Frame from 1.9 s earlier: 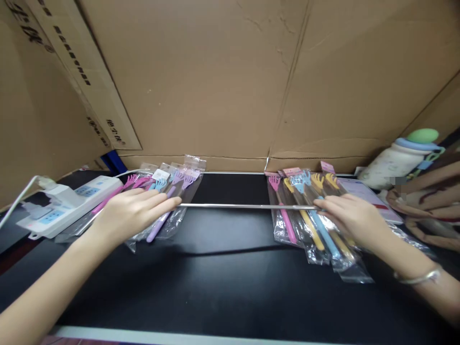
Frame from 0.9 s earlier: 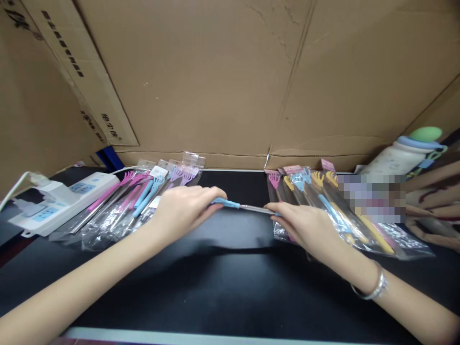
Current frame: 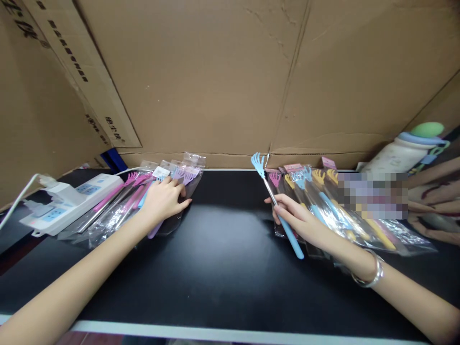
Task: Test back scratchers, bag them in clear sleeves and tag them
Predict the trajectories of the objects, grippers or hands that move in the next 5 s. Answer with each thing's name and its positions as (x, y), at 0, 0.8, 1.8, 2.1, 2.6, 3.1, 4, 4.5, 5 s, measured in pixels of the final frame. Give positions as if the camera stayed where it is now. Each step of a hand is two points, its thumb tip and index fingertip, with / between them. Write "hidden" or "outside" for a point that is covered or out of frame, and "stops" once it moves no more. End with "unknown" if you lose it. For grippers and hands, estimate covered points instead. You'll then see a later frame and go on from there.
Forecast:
blue telescopic back scratcher: (276, 204) (278, 211) (278, 218) (272, 220) (275, 218) (286, 215) (287, 204) (287, 209) (279, 224)
clear plastic sleeve: (178, 203) (217, 204) (233, 218) (229, 218) (231, 215) (234, 208) (212, 193) (201, 201) (209, 206)
left hand: (191, 199)/(182, 197) (210, 201)/(212, 190) (221, 233)/(235, 216) (216, 236)/(242, 233) (233, 255)/(252, 224) (253, 245)/(257, 222) (237, 203)/(238, 186) (230, 207)/(227, 193) (236, 222)/(236, 205)
right hand: (273, 205)/(266, 203) (272, 207)/(269, 191) (271, 210)/(264, 205) (270, 216)/(260, 213) (271, 214)/(262, 210) (280, 206)/(277, 204) (283, 201)/(275, 196) (292, 214)/(282, 209) (285, 229)/(272, 222)

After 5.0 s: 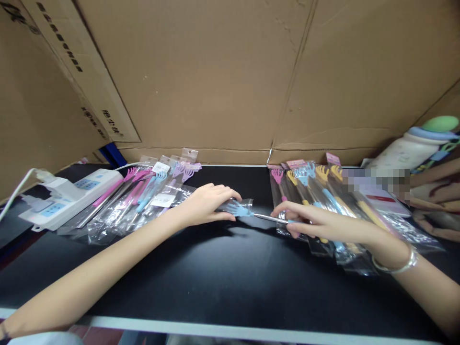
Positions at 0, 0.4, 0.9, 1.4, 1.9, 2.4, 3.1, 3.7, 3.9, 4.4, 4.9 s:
blue telescopic back scratcher: (282, 221) (278, 223) (287, 221) (272, 227) (266, 233) (267, 229) (259, 244) (245, 252) (244, 247) (243, 227) (240, 209)
clear plastic sleeve: (210, 202) (215, 208) (215, 208) (217, 212) (218, 204) (224, 197) (230, 199) (233, 203) (233, 203) (236, 205) (240, 212)
left hand: (238, 219)/(238, 201) (239, 229)/(245, 209) (229, 213)/(248, 207) (241, 217)/(254, 215) (241, 212)/(253, 212) (244, 208)/(249, 209) (248, 220)/(248, 220) (243, 219)/(242, 220) (244, 220)/(243, 220) (248, 227)/(250, 231) (253, 239)/(255, 240)
right hand: (288, 227)/(274, 219) (287, 228)/(273, 222) (297, 223)/(282, 221) (277, 230)/(267, 225) (269, 237)/(256, 219) (269, 233)/(260, 217) (258, 249)/(255, 236) outside/(250, 318) outside/(255, 310) (258, 276)/(258, 273) (257, 244)/(259, 240)

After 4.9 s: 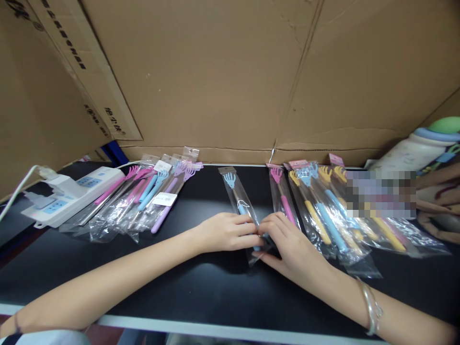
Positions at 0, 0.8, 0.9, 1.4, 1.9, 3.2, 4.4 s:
blue telescopic back scratcher: (242, 209) (244, 209) (244, 209) (247, 204) (262, 185) (246, 218) (250, 217)
clear plastic sleeve: (242, 212) (244, 211) (244, 210) (247, 205) (259, 185) (249, 224) (254, 224)
left hand: (255, 239)/(257, 241) (256, 242)/(252, 241) (254, 241)/(251, 243) (257, 233)/(258, 232) (275, 115)/(272, 115) (247, 169)/(245, 166) (246, 173)/(245, 166)
right hand: (259, 244)/(261, 241) (258, 241)/(261, 245) (260, 239)/(261, 245) (271, 224)/(260, 222) (285, 117)/(287, 116) (246, 172)/(246, 169) (249, 173)/(248, 169)

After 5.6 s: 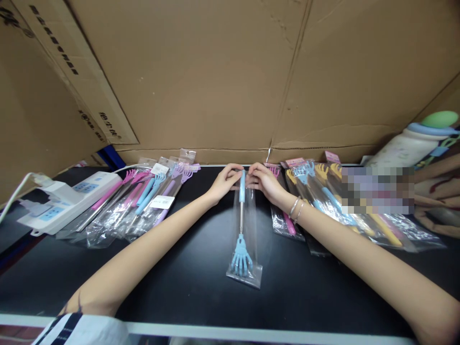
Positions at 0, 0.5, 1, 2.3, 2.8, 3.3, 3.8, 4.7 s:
blue telescopic back scratcher: (241, 218) (241, 221) (240, 219) (237, 209) (239, 165) (244, 219) (241, 223) (238, 222)
clear plastic sleeve: (245, 227) (245, 230) (244, 226) (239, 219) (240, 165) (247, 219) (243, 223) (240, 221)
left hand: (243, 173)/(242, 171) (243, 173)/(242, 173) (242, 172)/(239, 171) (240, 164)/(238, 167) (253, 113)/(244, 117) (236, 259)/(233, 256) (238, 270)/(225, 270) (226, 254)/(233, 261)
right hand: (250, 174)/(251, 173) (251, 170)/(251, 175) (245, 176)/(249, 171) (248, 167)/(247, 164) (261, 113)/(264, 110) (269, 267)/(258, 264) (261, 272)/(261, 276) (265, 265)/(246, 269)

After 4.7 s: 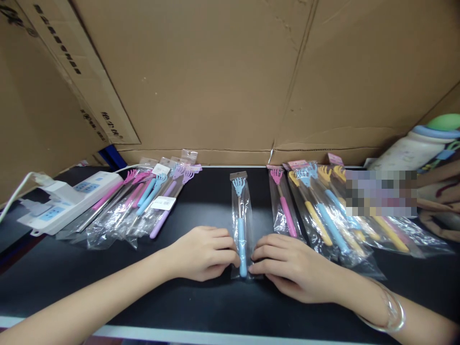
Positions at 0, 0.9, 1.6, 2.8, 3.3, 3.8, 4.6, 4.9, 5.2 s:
left hand: (228, 258)/(235, 265) (227, 253)/(235, 261) (231, 249)/(237, 257) stops
right hand: (268, 269)/(249, 273) (266, 268)/(255, 274) (263, 273)/(257, 273) (264, 267)/(261, 272) (266, 274)/(264, 277) (265, 271)/(262, 276) (265, 274)/(267, 278) (270, 268)/(272, 272) unknown

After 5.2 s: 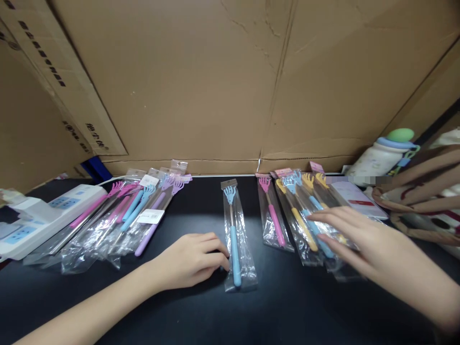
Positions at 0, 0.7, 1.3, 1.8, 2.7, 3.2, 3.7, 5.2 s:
left hand: (218, 260)/(227, 268) (219, 259)/(226, 269) (218, 259)/(224, 269) (218, 259)/(227, 266) (217, 258)/(228, 264) (216, 253)/(227, 259) (217, 255)/(227, 259) (215, 248)/(213, 256)

